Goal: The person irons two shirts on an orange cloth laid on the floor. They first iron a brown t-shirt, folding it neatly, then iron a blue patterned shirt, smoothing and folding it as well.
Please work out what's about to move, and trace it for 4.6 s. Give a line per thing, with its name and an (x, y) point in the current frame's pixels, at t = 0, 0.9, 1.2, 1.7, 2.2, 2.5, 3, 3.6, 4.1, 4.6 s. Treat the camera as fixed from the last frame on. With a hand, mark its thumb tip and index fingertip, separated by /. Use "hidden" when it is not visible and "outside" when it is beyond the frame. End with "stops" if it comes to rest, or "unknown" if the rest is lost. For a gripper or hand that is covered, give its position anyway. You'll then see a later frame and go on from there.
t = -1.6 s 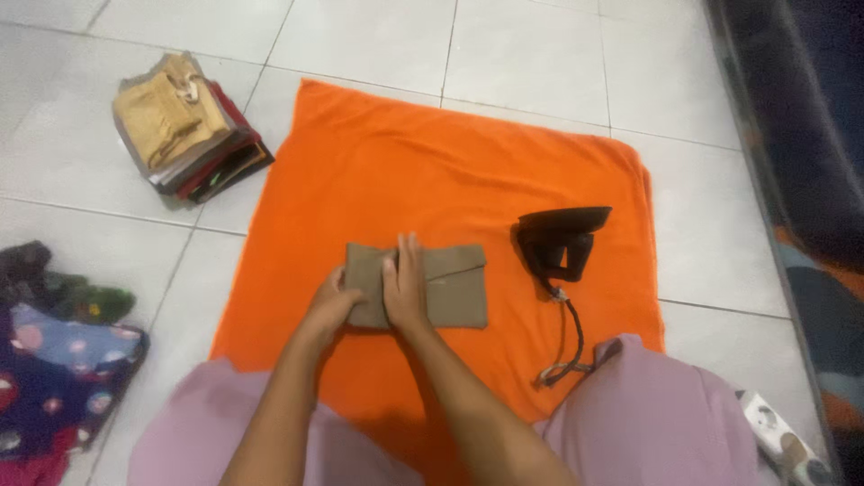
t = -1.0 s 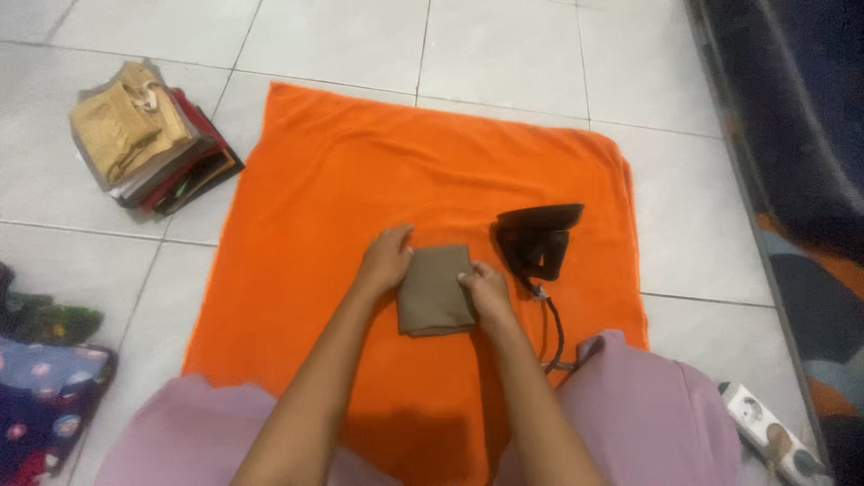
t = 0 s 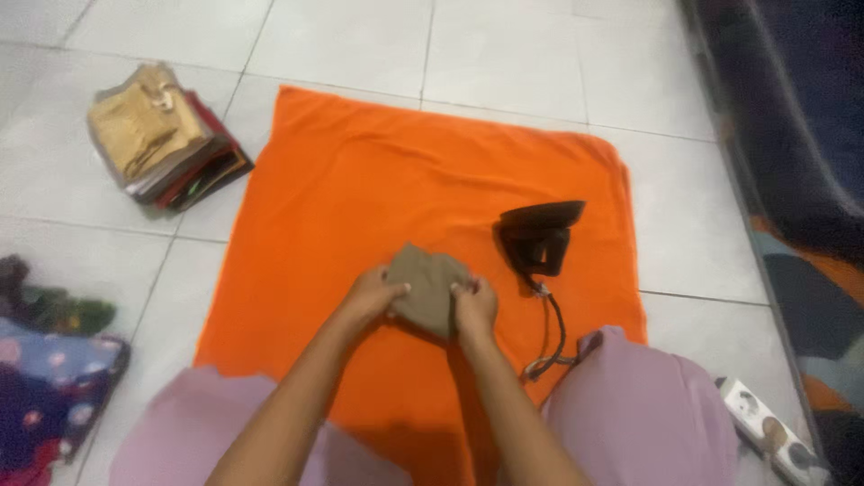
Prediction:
folded brown t-shirt: (428, 290) (414, 318) (411, 321) (417, 318) (408, 319) (404, 326) (408, 328) (408, 322) (424, 319) (419, 315)
left hand: (410, 285)/(407, 279) (399, 294)/(384, 279) (392, 298)/(372, 277) (387, 298)/(379, 286) (386, 295)/(380, 284) (365, 296)/(376, 275) (399, 289)/(401, 286) (388, 286)/(387, 277) (389, 287)/(391, 285) (429, 312)/(420, 276)
right hand: (453, 284)/(460, 277) (441, 301)/(454, 290) (445, 304)/(454, 294) (454, 272)/(460, 280) (433, 293)/(437, 264) (413, 309)/(409, 299) (410, 304)/(406, 298) (428, 292)/(424, 285) (391, 339)/(400, 297) (423, 307)/(432, 275)

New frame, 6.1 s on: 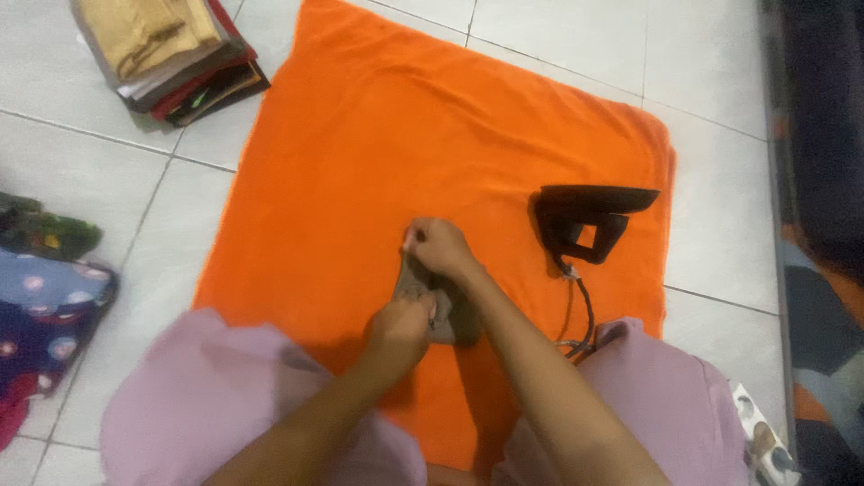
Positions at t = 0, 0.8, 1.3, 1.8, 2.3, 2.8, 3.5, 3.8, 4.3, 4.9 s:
black clothes iron: (589, 219) (589, 219) (589, 219) (484, 276) (462, 302) (496, 296) (456, 363) (544, 258) (553, 251) (560, 261)
left hand: (419, 323)/(422, 315) (422, 253)/(417, 247) (416, 256)/(404, 234) (408, 251)/(402, 233) (400, 278)/(416, 262) (373, 230)/(383, 219) (402, 251)/(391, 237) (438, 263)/(421, 230) (431, 285)/(443, 265) (423, 346)/(437, 331)
right hand: (409, 244)/(409, 242) (475, 262)/(475, 260) (571, 252)/(611, 255) (494, 246)/(512, 253) (461, 269)/(485, 278) (489, 287)/(517, 277) (461, 358)/(465, 332) (550, 259)/(562, 271) (546, 254)/(550, 270) (551, 255)/(555, 269)

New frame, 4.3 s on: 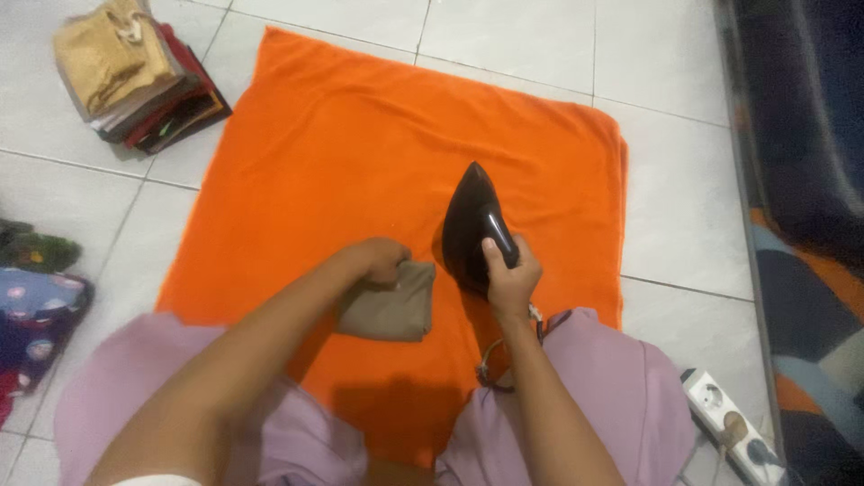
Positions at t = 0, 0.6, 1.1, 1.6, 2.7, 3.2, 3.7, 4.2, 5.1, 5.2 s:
folded brown t-shirt: (390, 302) (377, 295) (364, 304) (364, 304) (387, 291) (347, 267) (361, 281) (175, 149) (62, 43) (65, 43)
black clothes iron: (478, 232) (478, 234) (377, 287) (395, 255) (531, 202) stops
left hand: (391, 285)/(405, 267) (379, 341)/(393, 325) (385, 391)/(382, 326) (378, 412)/(382, 337) (365, 280)/(355, 259) (329, 292)/(337, 285) (325, 278)/(323, 264) (123, 135)/(90, 111) (112, 118)/(73, 81) (116, 188)/(82, 156)
right hand: (486, 241)/(495, 257) (487, 240)/(496, 255) (360, 293)/(375, 264) (373, 238)/(402, 223) (423, 275)/(451, 262) (446, 264)/(452, 253) (372, 262)/(384, 248) (197, 129)/(197, 113) (55, 78)/(28, 18) (48, 153)/(27, 100)

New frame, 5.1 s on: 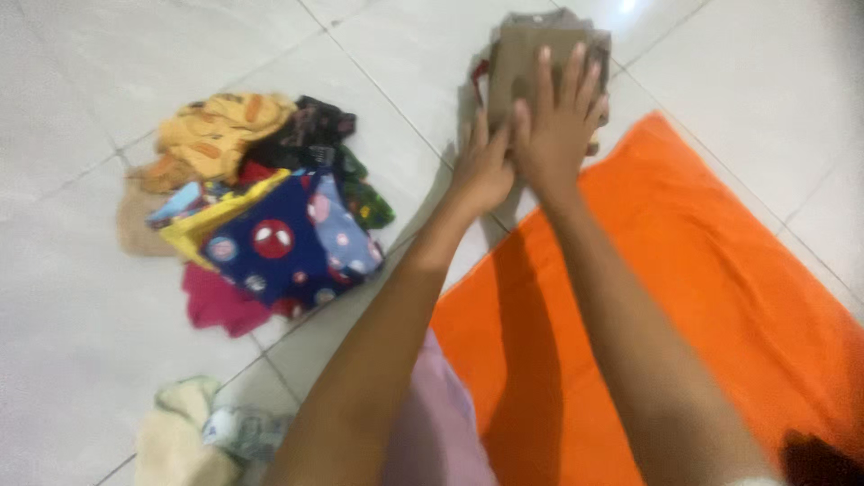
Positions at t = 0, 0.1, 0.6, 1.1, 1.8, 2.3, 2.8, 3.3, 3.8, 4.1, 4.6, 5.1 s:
black clothes iron: (818, 462) (818, 462) (818, 462) (818, 462) (818, 462) (818, 462) (818, 462) (818, 462) (818, 462) (818, 462) (741, 409) (612, 375)
blue Spider-Man patterned shirt: (292, 240) (292, 240) (299, 254) (631, 360) (627, 414) (615, 404) outside (681, 366) (647, 353) (654, 362) (638, 351) (638, 342)
left hand: (517, 147)/(512, 102) (484, 208)/(479, 166) (263, 274)/(227, 270) (559, 318)/(558, 301) (558, 348)/(555, 336) (543, 349)/(541, 331) (767, 197)/(789, 167) (541, 352)/(543, 315) (506, 365)/(500, 357) (555, 317)/(539, 306) (541, 305)/(544, 293) (536, 295)/(522, 289)
right hand: (518, 103)/(545, 53) (475, 161)/(498, 116) (366, 273)/(379, 271) (759, 412)/(764, 417) (693, 479)/(694, 460) (695, 470)/(708, 469) outside outside (681, 479)/(689, 482) outside (760, 402)/(775, 401) (601, 373)/(628, 366)

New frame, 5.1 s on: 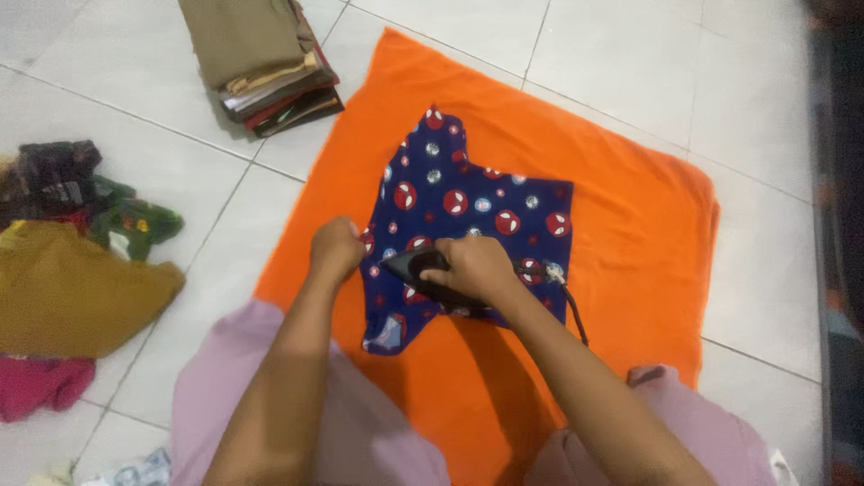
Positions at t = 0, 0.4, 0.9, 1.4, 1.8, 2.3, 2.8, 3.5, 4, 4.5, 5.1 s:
black clothes iron: (439, 274) (479, 280) (537, 283) (513, 286) (540, 280) (404, 287) (461, 342) (434, 204) (561, 236) (577, 240) (575, 223)
left hand: (368, 241)/(354, 241) (363, 232)/(356, 238) (369, 241)/(355, 233) (360, 236)/(353, 236) (365, 238)/(356, 239) (359, 241)/(356, 245) (359, 238)/(359, 232) (395, 241)/(376, 203) (394, 236)/(374, 199) (402, 166)/(390, 166) (443, 190)/(439, 153)
right hand: (424, 277)/(446, 259) (467, 261)/(497, 256) (533, 256)/(562, 261) (505, 262)/(536, 266) (540, 255)/(565, 254) (401, 288)/(418, 265) (461, 331)/(477, 308) (425, 186)/(451, 181) (561, 204)/(583, 206) (577, 211)/(597, 216) (569, 194)/(589, 199)

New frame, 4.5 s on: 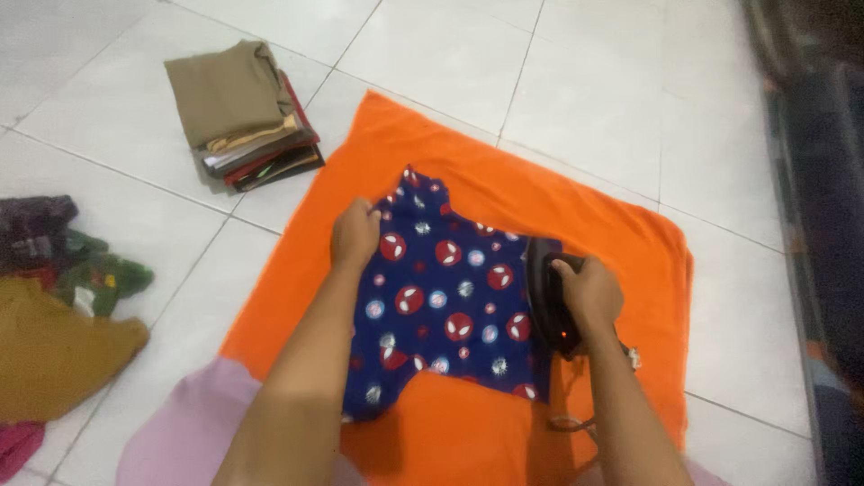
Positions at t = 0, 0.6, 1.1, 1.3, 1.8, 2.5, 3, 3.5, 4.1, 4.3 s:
black clothes iron: (555, 294) (551, 280) (649, 281) (630, 300) (641, 291) stops
blue Spider-Man patterned shirt: (445, 300) (441, 291) (443, 294) (442, 290) (446, 296) (476, 303) (476, 269) (465, 251) (460, 294) (461, 295)
left hand: (382, 215)/(370, 213) (423, 238)/(419, 202) (495, 324)/(507, 289) (515, 363)/(532, 345) (524, 366)/(536, 348) (366, 305)/(384, 299) (373, 182)/(380, 171) (391, 297)/(360, 264) (367, 310)/(366, 285) (359, 313)/(363, 292)
right hand: (555, 262)/(577, 267) (547, 246)/(567, 250) (643, 300)/(658, 298) (604, 319)/(617, 312) (529, 361)/(534, 351) (613, 371)/(609, 370) (617, 257)/(630, 225) (514, 327)/(530, 329) (543, 372)/(553, 361) (569, 379)/(576, 373)

